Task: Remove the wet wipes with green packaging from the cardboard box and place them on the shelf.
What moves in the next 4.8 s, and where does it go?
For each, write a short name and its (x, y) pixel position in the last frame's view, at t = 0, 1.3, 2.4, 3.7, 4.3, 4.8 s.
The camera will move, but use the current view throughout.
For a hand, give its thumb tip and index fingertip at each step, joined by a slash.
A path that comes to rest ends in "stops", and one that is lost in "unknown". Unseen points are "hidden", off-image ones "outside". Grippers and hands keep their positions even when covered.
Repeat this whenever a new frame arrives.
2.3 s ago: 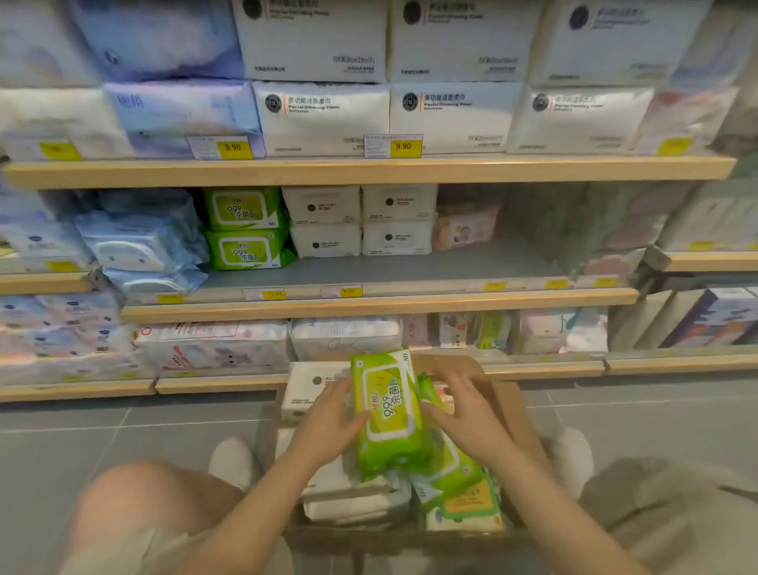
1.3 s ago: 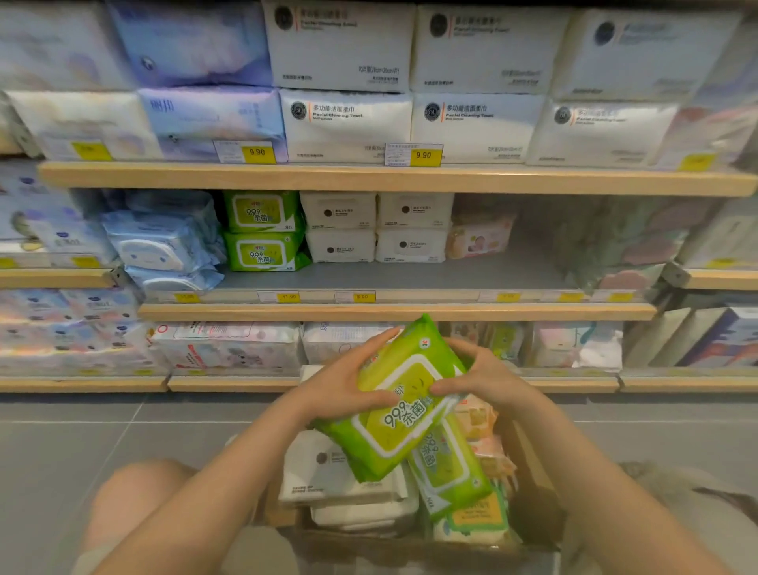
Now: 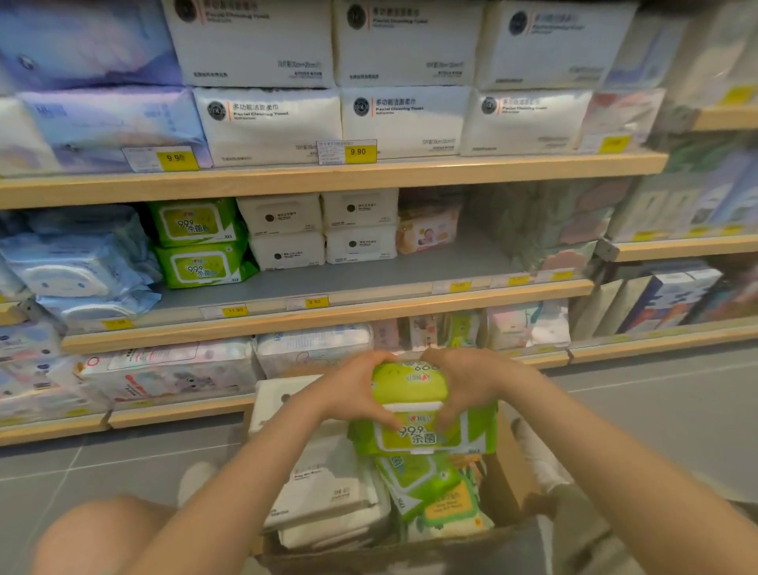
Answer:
green wet wipes pack: (424, 409) (500, 397) (220, 270) (188, 296) stops
green wet wipes pack: (417, 477) (422, 433) (121, 344) (171, 334) (171, 246) (158, 247)
left hand: (403, 425)/(400, 357) (396, 442)/(420, 389) (121, 378)/(86, 341) (178, 351)/(151, 319) (97, 279)/(90, 248) (108, 282)/(88, 247)
right hand: (433, 429)/(418, 358) (508, 421)/(518, 376) (228, 286)/(231, 248) (201, 352)/(205, 316) (199, 259)/(216, 251) (188, 263)/(209, 255)

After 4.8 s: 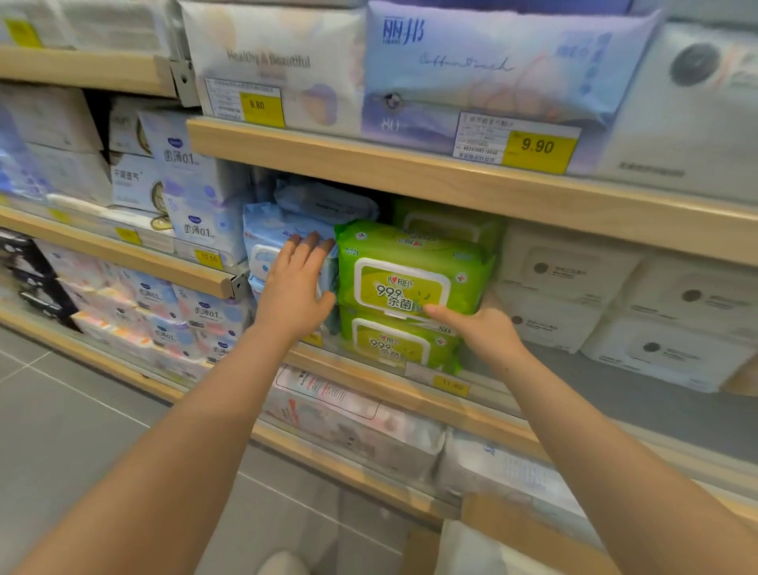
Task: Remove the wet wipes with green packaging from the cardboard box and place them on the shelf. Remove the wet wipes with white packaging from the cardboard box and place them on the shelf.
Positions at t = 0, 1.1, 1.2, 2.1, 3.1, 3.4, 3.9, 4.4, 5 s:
white wet wipes pack: (491, 555) outside outside outside (566, 362) (559, 359) (542, 347) (539, 335) (543, 336)
white wet wipes pack: outside outside outside (475, 566) (421, 432) (421, 430) (421, 435) (427, 440) (610, 562)
left hand: (327, 291)/(325, 242) outside outside outside/(538, 552) (441, 501)/(438, 395) (448, 500)/(439, 393) (439, 501)/(440, 393) (453, 502)/(448, 398) outside/(675, 529)
right hand: (433, 305)/(453, 298) outside/(518, 552) outside/(515, 550) outside (574, 378)/(584, 315) (565, 382)/(565, 331) (577, 376)/(561, 328) (549, 364)/(548, 315) outside/(716, 543)

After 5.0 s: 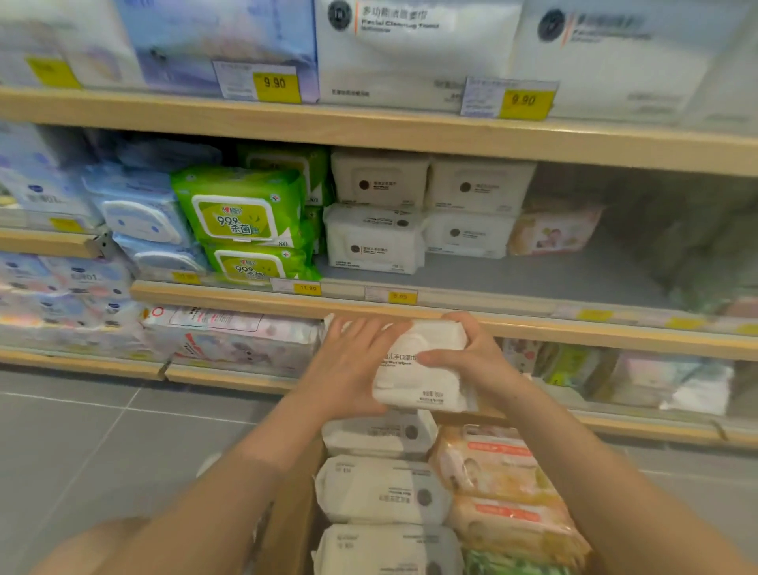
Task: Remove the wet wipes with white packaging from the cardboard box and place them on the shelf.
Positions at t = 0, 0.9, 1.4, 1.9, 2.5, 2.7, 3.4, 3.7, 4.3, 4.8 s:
white wet wipes pack: (397, 362) (460, 363) (510, 271) (467, 243) (469, 242) (473, 247) stops
white wet wipes pack: (388, 552) (388, 552) (388, 552) (388, 552) (388, 552) (388, 552) (388, 552) (378, 570) (388, 552) (539, 482)
left hand: (397, 404)/(406, 322) (450, 367)/(435, 310) (410, 240)/(398, 222) (397, 265)/(402, 216) (398, 254)/(400, 218) (414, 279)/(413, 248) (292, 567)/(294, 520) outside/(299, 538) (297, 557)/(295, 512) (400, 523)/(402, 452)
right hand: (418, 361)/(434, 326) (469, 386)/(456, 303) (516, 290)/(503, 224) (472, 254)/(457, 216) (464, 251)/(457, 217) (476, 284)/(465, 246) (416, 566)/(403, 501) outside/(377, 520) outside/(390, 494) (544, 522)/(545, 436)

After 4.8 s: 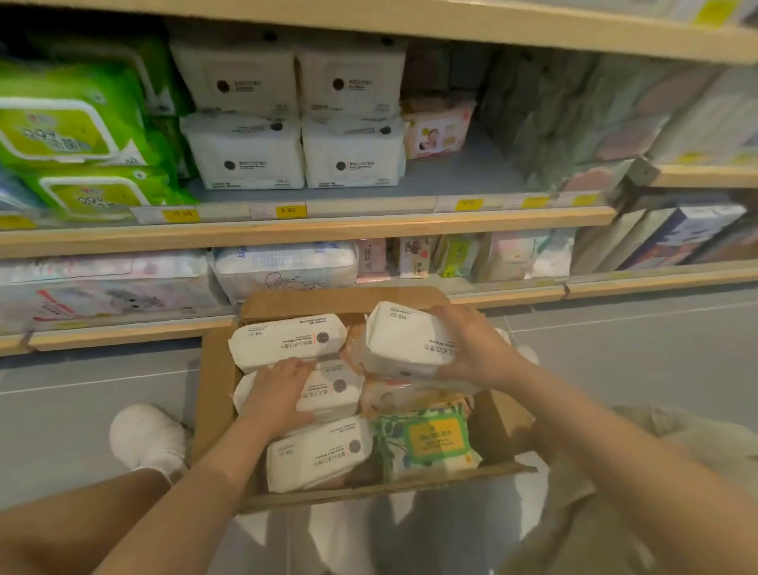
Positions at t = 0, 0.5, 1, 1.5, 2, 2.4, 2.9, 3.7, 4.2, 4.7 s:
white wet wipes pack: (424, 343) (434, 348) (393, 274) (274, 152) (246, 172) (245, 167) stops
white wet wipes pack: (301, 391) (299, 395) (200, 316) (108, 255) (109, 254) (131, 255) (214, 265) (360, 266) (387, 291) (393, 171)
left hand: (320, 411)/(315, 355) (320, 417)/(318, 358) (237, 351)/(223, 276) (147, 284)/(119, 218) (135, 277)/(118, 219) (159, 279)/(141, 217) (236, 296)/(240, 228) (330, 274)/(325, 222) (363, 293)/(359, 251) (288, 180)/(277, 136)
right hand: (430, 371)/(428, 308) (439, 373)/(433, 308) (394, 302)/(387, 231) (273, 174)/(257, 105) (244, 174)/(223, 132) (244, 184)/(219, 140) (259, 282)/(249, 201) (400, 274)/(395, 227) (388, 313)/(373, 247) (400, 199)/(391, 131)

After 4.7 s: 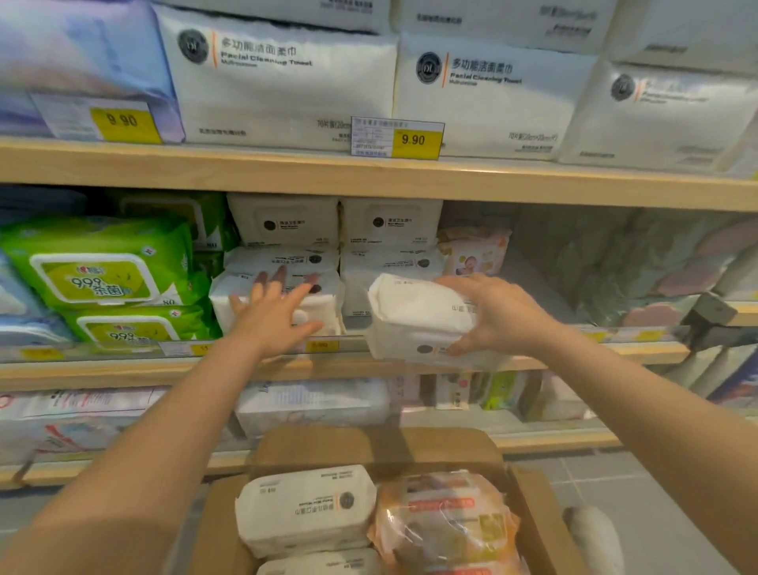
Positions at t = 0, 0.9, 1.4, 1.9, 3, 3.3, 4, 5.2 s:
white wet wipes pack: (436, 320) (396, 303) stops
white wet wipes pack: (306, 509) (306, 509) (306, 509) (306, 509) (306, 509) (304, 505) (295, 482) (462, 490)
left hand: (322, 321)/(315, 275) (320, 349)/(316, 283) (337, 327)/(320, 282) (375, 323)/(373, 276) outside/(228, 564) outside/(230, 560) outside/(235, 561) outside
right hand: (444, 351)/(434, 277) (397, 313)/(386, 271) (400, 318)/(391, 275) (408, 337)/(397, 291) (325, 557)/(311, 495) (300, 538)/(293, 472) (303, 510)/(280, 440) (465, 535)/(463, 450)

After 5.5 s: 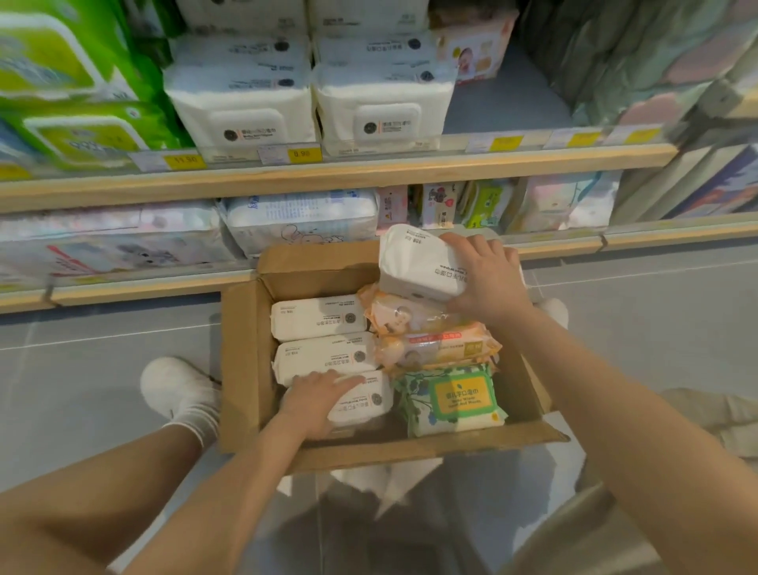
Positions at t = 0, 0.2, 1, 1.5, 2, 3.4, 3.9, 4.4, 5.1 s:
white wet wipes pack: (441, 266) (442, 266) (330, 69) (248, 21) outside outside stops
white wet wipes pack: (340, 400) (341, 397) (139, 213) (110, 178) (102, 179) (383, 125) (390, 18) (385, 14) outside
left hand: (345, 417)/(363, 371) (342, 414)/(362, 364) (148, 237)/(141, 170) (119, 202)/(106, 140) (120, 207)/(102, 146) (350, 153)/(307, 100) (368, 35)/outside (280, 103)/(273, 65) (280, 98)/(274, 64)
right hand: (443, 303)/(445, 237) (443, 302)/(445, 233) (347, 121)/(317, 7) (253, 55)/outside (240, 41)/outside (391, 154)/(457, 71) (407, 42)/(453, 8) (383, 73)/outside (372, 33)/outside

